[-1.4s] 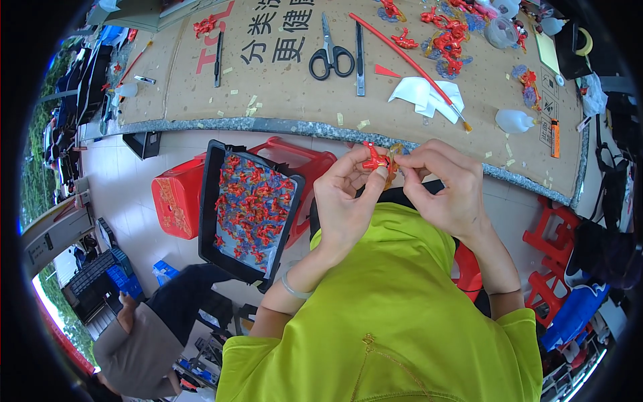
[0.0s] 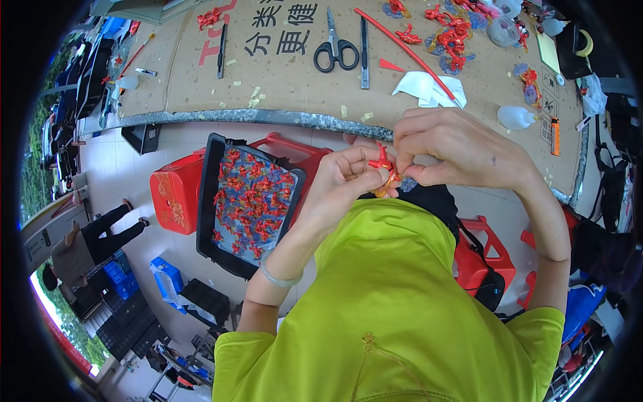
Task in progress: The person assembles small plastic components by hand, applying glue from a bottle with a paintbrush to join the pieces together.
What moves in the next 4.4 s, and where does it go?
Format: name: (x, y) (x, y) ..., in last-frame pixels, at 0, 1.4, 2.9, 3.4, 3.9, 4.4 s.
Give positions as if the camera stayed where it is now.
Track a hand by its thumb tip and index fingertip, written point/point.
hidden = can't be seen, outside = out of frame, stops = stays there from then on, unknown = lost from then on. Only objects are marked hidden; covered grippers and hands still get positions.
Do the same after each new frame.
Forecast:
red and amber plastic figurine with blue base: (387, 173) (388, 183) (403, 174) (403, 174) (401, 175) (396, 176)
left hand: (383, 173)/(392, 162) (383, 185)/(396, 176) (403, 181)/(404, 168) (401, 182)/(403, 167) (397, 177)/(405, 166) (382, 161)/(392, 141)
right hand: (421, 171)/(418, 163) (412, 189)/(409, 179) (428, 180)/(423, 175) (433, 180)/(421, 176) (424, 184)/(418, 175) (421, 180)/(416, 166)

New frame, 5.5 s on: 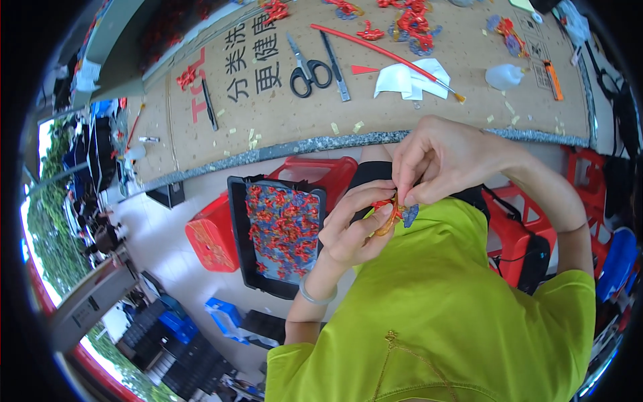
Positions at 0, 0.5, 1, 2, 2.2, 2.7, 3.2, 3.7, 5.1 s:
red and amber plastic figurine with blue base: (394, 212) (392, 217) (396, 219) (359, 163) (357, 163) (362, 159) (352, 164) (358, 167) (409, 166)
long red paintbrush: (390, 55) (390, 55) (390, 55) (385, 46) (384, 48) (542, 77) (503, 176) (538, 184) (488, 48)
left hand: (397, 208)/(387, 208) (394, 207)/(380, 210) (393, 206)/(383, 215) (367, 173)/(349, 149) (363, 171)/(346, 150) (366, 167)/(349, 146) (354, 169)/(332, 153) (362, 167)/(344, 147) (404, 171)/(406, 161)
right hand: (415, 200)/(404, 199) (416, 207)/(407, 206) (419, 209)/(410, 208) (446, 79)/(448, 67) (454, 85)/(453, 71) (460, 72)/(463, 66) (390, 168)/(396, 154) (439, 148)/(447, 139) (428, 137)/(431, 134)

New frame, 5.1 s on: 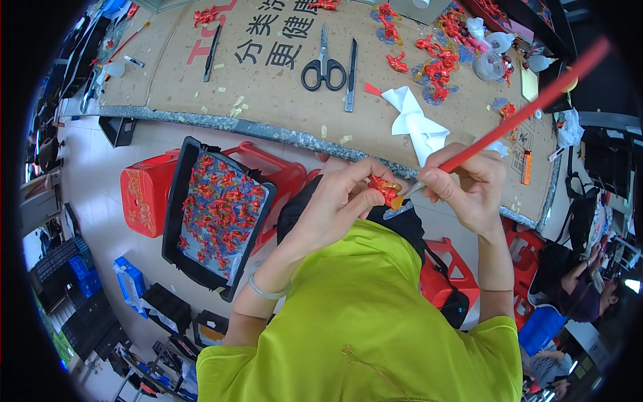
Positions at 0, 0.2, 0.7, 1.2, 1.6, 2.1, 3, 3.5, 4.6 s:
red and amber plastic figurine with blue base: (388, 193) (389, 193) (386, 201) (384, 200) (382, 201) (365, 172) (357, 168) (359, 179) (355, 162)
long red paintbrush: (505, 127) (523, 191) (542, 199) (549, 201) (559, 212) (529, 217) (493, 282) (511, 283) (474, 242)
left hand: (381, 196)/(386, 188) (383, 198)/(388, 190) (384, 199)/(389, 188) (370, 203)/(385, 190) (372, 196)/(376, 191) (359, 177)/(349, 173) (352, 176)/(341, 175) (351, 184)/(345, 187) (354, 163)/(353, 169)
right hand: (425, 174)/(426, 172) (440, 196)/(441, 194) (449, 197)/(456, 192) (444, 198)/(447, 187) (476, 198)/(473, 185) (462, 194)/(464, 183) (394, 241)/(409, 215) (399, 245)/(415, 212) (388, 192)/(406, 177)

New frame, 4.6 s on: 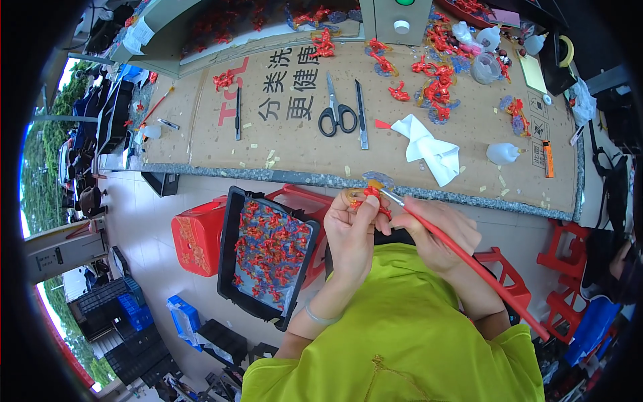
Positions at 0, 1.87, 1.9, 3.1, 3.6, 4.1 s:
red and amber plastic figurine with blue base: (371, 195) (352, 196) (355, 195) (378, 228) (379, 220) (383, 202)
long red paintbrush: (457, 251) (405, 111) stops
left hand: (370, 196)/(371, 201) (353, 201)/(342, 191) (356, 201)/(344, 190) (379, 223)/(374, 220) (380, 223)/(374, 204) (374, 223)/(366, 180)
right hand: (399, 217)/(411, 201) (404, 176)/(403, 156) (394, 194)/(388, 170) (400, 216)/(394, 213) (401, 217)/(397, 214) (399, 221)/(397, 219)

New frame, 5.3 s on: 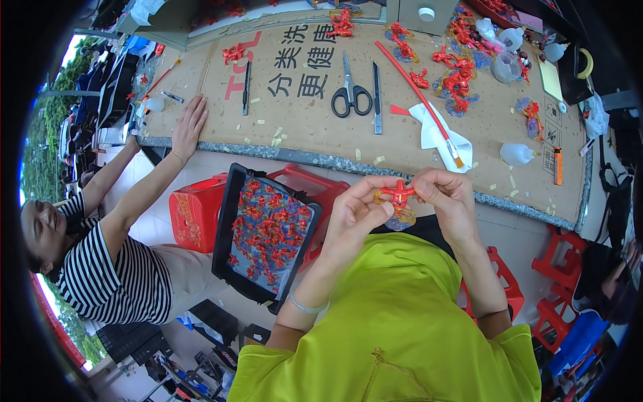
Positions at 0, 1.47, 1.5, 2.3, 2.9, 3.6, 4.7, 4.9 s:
red and amber plastic figurine with blue base: (400, 201) (406, 218) (404, 218) (405, 182) (389, 188) stops
white plastic glue bottle: (515, 154) (515, 154) (515, 154) (521, 162) (469, 197) (465, 200) (460, 219) (478, 217)
left hand: (392, 205)/(397, 181) (392, 216)/(388, 222) (391, 217)/(386, 223) (402, 198)/(397, 198) (395, 216)/(376, 205) (396, 217)/(374, 209) (394, 223)/(361, 185) (393, 220)/(358, 180)
right hand: (419, 184)/(412, 187) (409, 188)/(400, 185) (409, 187)/(400, 182) (517, 162)/(529, 143) (473, 204)/(468, 183) (458, 211)/(462, 187) (441, 229)/(461, 200) (466, 230)/(479, 195)

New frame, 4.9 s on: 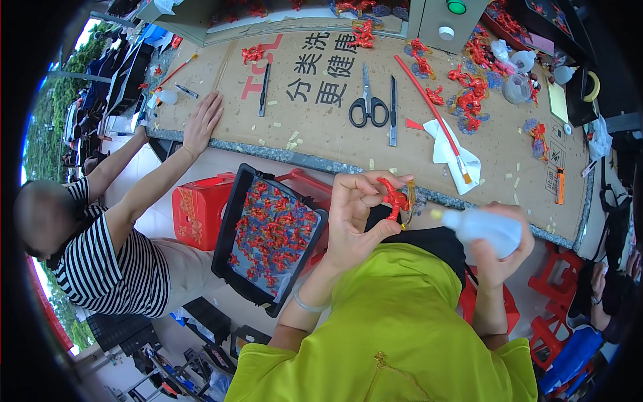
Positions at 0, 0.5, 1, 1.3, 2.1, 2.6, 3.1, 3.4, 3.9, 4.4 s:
red and amber plastic figurine with blue base: (400, 201) (400, 192) (385, 180) (396, 197) (369, 191) (379, 196) (374, 185) (389, 173) (385, 179) (397, 188)
white plastic glue bottle: (486, 230) (528, 174) (513, 160) stops
left hand: (405, 230)/(375, 189) (405, 221)/(369, 179) (392, 193)/(362, 170) (420, 219)/(377, 210) (382, 200)/(354, 213) (389, 206)/(364, 219) (389, 196)/(359, 207) (392, 196)/(361, 196) (377, 191)/(377, 182) (388, 198)/(389, 193)
right hand: (474, 242)/(487, 211) (516, 176)/(524, 164) (525, 196)/(541, 189) (423, 221)/(413, 212) (387, 202)/(391, 192) (392, 207)/(396, 197) (390, 204)/(396, 191) (404, 196)/(409, 182) (407, 191)/(413, 180) (409, 200)/(405, 197)

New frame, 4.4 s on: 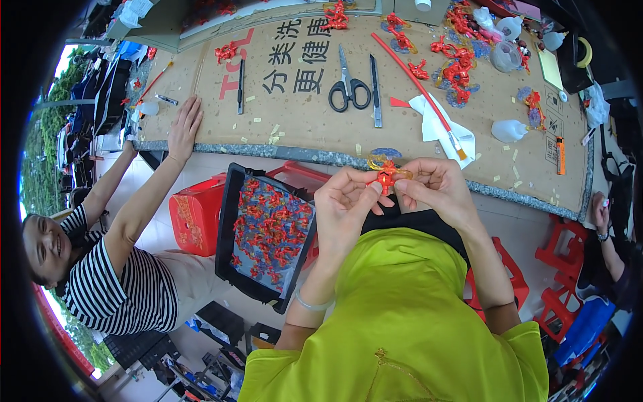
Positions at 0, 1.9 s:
right hand: (400, 184)/(396, 181) (395, 185)/(393, 194)

